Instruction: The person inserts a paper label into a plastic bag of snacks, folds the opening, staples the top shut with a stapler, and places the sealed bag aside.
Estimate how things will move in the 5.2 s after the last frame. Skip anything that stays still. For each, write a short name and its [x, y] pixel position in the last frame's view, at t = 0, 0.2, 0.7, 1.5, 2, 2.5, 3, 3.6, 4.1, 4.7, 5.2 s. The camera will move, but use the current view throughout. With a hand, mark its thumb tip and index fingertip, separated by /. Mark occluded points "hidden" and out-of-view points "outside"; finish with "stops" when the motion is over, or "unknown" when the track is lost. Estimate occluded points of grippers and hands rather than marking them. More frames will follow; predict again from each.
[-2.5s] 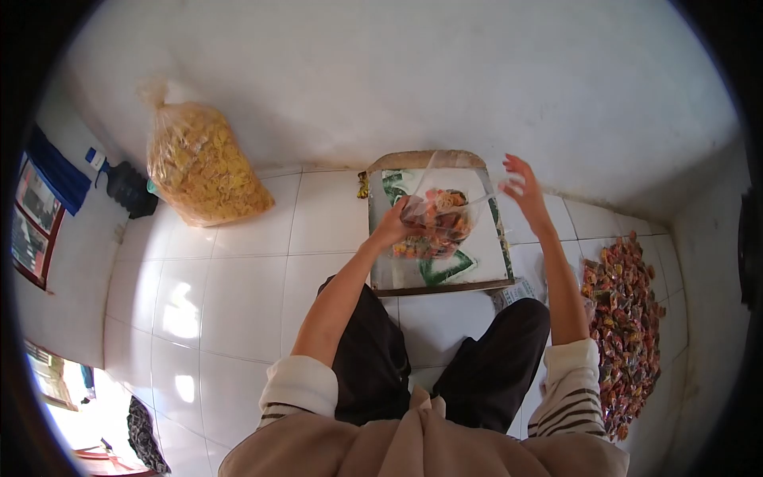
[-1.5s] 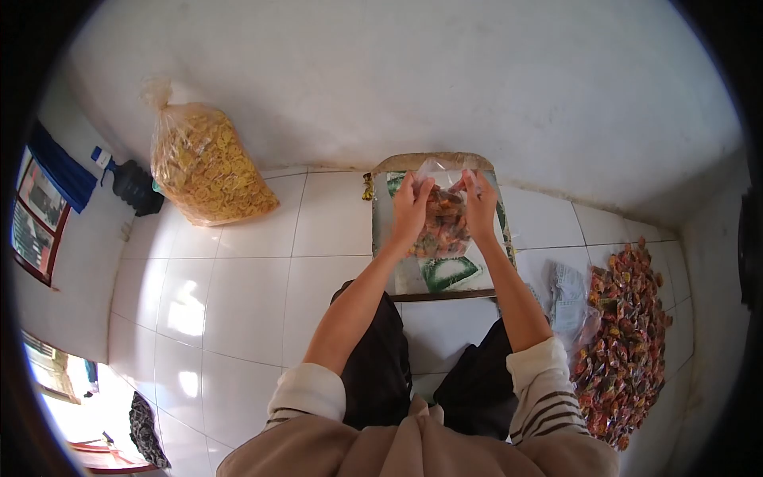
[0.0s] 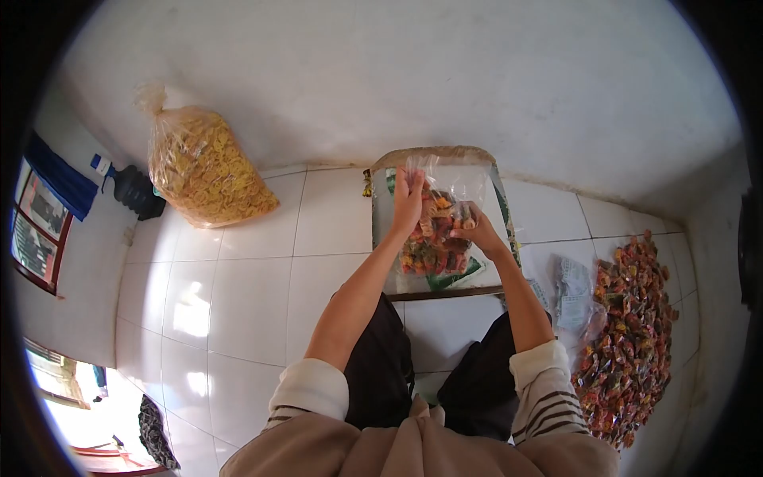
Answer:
clear plastic bag of snack packets: [435, 233] [434, 230] [439, 218] [440, 220] [440, 220] [445, 225] [445, 223] [448, 221] [450, 223] stops
left hand: [421, 171]/[418, 173] [420, 170]/[418, 174] [442, 190]/[425, 167] [433, 229]/[423, 192] [433, 227]/[424, 192] [447, 224]/[433, 182] [448, 215]/[437, 187] [446, 201]/[440, 186] [450, 193]/[447, 193] stops
right hand: [449, 235]/[453, 205] [449, 234]/[453, 204] [475, 179]/[475, 177] [453, 191]/[445, 182] [460, 203]/[454, 192] [455, 209]/[451, 195] [499, 221]/[511, 182] [478, 189]/[472, 185] [492, 183]/[487, 178] [488, 185]/[482, 191] [502, 189]/[513, 174]

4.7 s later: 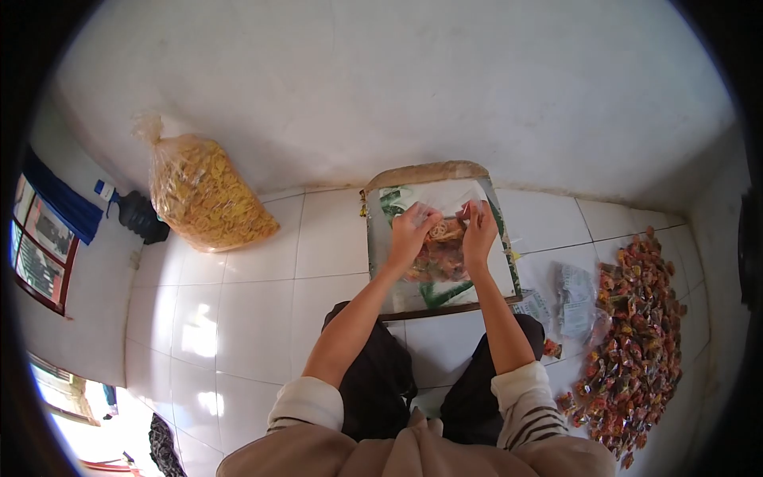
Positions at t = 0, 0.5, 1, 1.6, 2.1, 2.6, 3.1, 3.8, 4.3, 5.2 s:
left hand: [441, 215]/[435, 215] [439, 215]/[432, 212] [439, 222]/[412, 198] [444, 234]/[434, 213] [446, 237]/[440, 218] [449, 230]/[446, 216] [446, 223]/[444, 215] [418, 215]/[416, 212] [415, 213]/[407, 203] [438, 214]/[434, 214]
right hand: [473, 203]/[468, 209] [485, 207]/[497, 190] [473, 216]/[479, 197] [470, 240]/[495, 223] [466, 236]/[478, 218] [458, 223]/[457, 222] [450, 216]/[451, 216] [451, 204]/[453, 206] [452, 204]/[453, 207] [457, 222]/[458, 219]

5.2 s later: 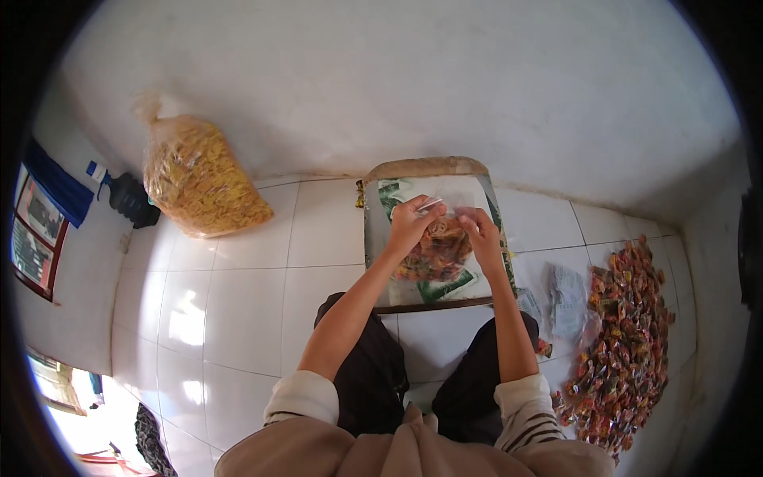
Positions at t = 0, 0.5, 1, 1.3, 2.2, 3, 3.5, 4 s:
clear plastic bag of snack packets: [436, 246] [436, 243] [437, 246] [438, 247] [440, 248] [441, 251] [433, 256] [432, 262]
left hand: [445, 207]/[439, 208] [446, 208]/[440, 207] [435, 201]/[435, 209] [434, 203]/[435, 208] [434, 211]/[431, 207] [441, 206]/[437, 206] [433, 196]/[426, 203] [430, 197]/[421, 206]
right hand: [462, 216]/[463, 214] [470, 199]/[461, 215] [469, 195]/[459, 215] [461, 194]/[454, 212] [450, 217]/[450, 219] [443, 231]/[451, 221] [439, 227]/[442, 221] [438, 230]/[441, 225]

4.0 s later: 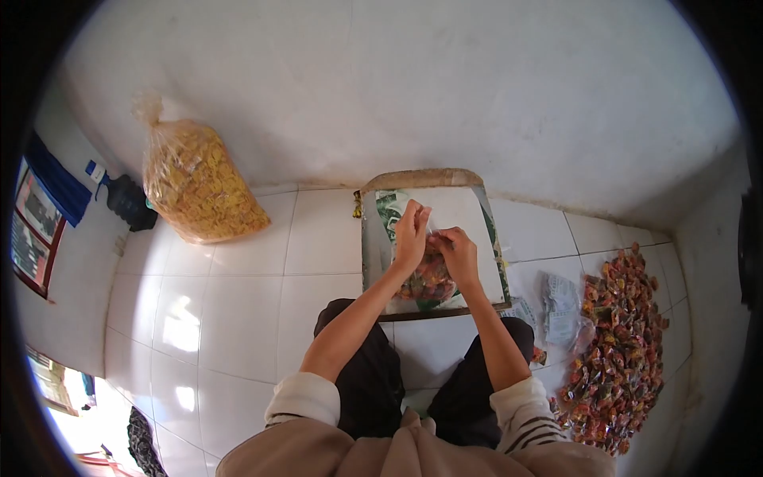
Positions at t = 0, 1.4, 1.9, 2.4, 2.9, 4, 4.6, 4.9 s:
clear plastic bag of snack packets: [429, 270] [420, 266] [427, 266] [421, 265] [419, 257] [420, 256] [431, 260] [430, 252]
left hand: [427, 207]/[419, 215] [437, 261]/[424, 226] [423, 230]/[420, 228] [422, 257]/[419, 233] [434, 241]/[427, 216] [430, 229]/[421, 203] [426, 222]/[414, 210] [427, 223]/[420, 207]
right hand: [435, 239]/[438, 234] [445, 232]/[445, 232] [448, 233]/[449, 234] [442, 231]/[443, 232] [445, 231]/[444, 233] [442, 221]/[441, 218] [437, 231]/[443, 217] [442, 224]/[444, 222]

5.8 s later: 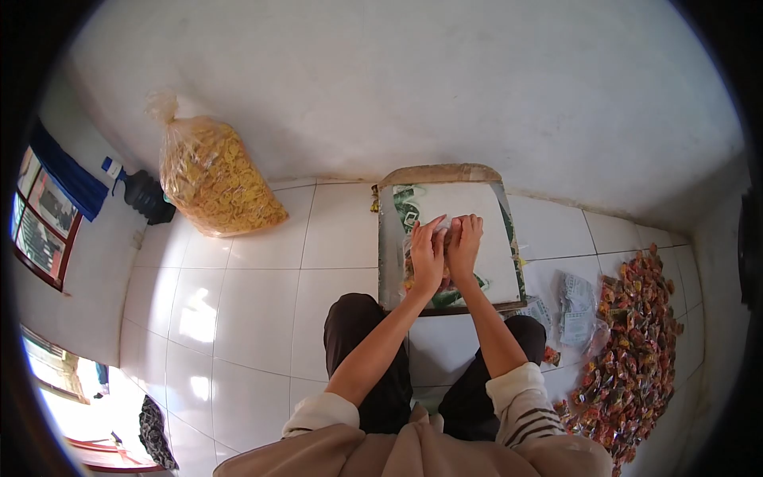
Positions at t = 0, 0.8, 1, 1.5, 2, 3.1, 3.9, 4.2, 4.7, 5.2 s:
left hand: [442, 230]/[441, 218] [439, 227]/[433, 233] [438, 221]/[429, 225] [439, 230]/[433, 234] [441, 232]/[438, 225] [430, 253]/[431, 243] [430, 244]/[427, 238] [427, 241]/[426, 233] [424, 245]/[424, 234] [432, 227]/[429, 226]
right hand: [455, 221]/[457, 223] [449, 241]/[446, 222] [448, 235]/[445, 215] [450, 249]/[449, 233] [450, 252]/[449, 233] [452, 251]/[451, 244] [446, 249]/[449, 240] [441, 239]/[443, 235] [443, 233]/[445, 236] [442, 226]/[448, 231]

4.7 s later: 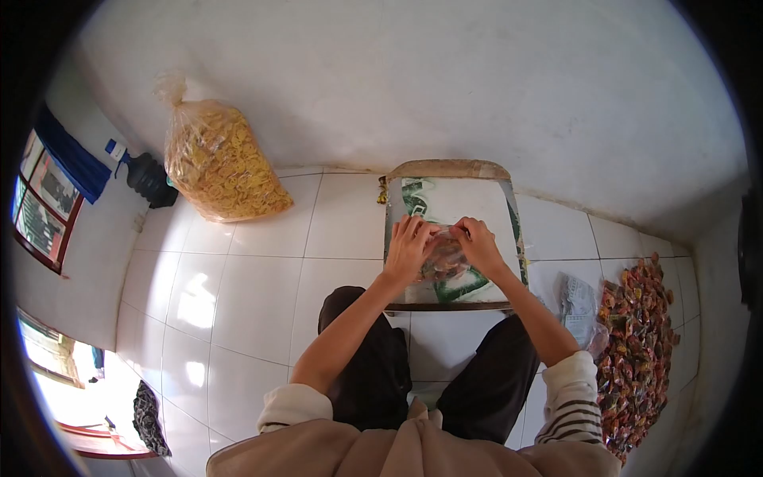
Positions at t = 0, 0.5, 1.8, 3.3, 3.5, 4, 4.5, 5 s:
left hand: [434, 239]/[435, 228] [443, 222]/[439, 221] [444, 235]/[434, 244] [421, 242]/[437, 229] [423, 241]/[436, 230] [432, 235]/[435, 226] stops
right hand: [454, 228]/[455, 231] [453, 221]/[458, 226] [457, 251]/[453, 239] [458, 240]/[459, 236] [457, 242]/[457, 238] [456, 239]/[456, 236] [455, 237]/[454, 231] [448, 237]/[450, 231]

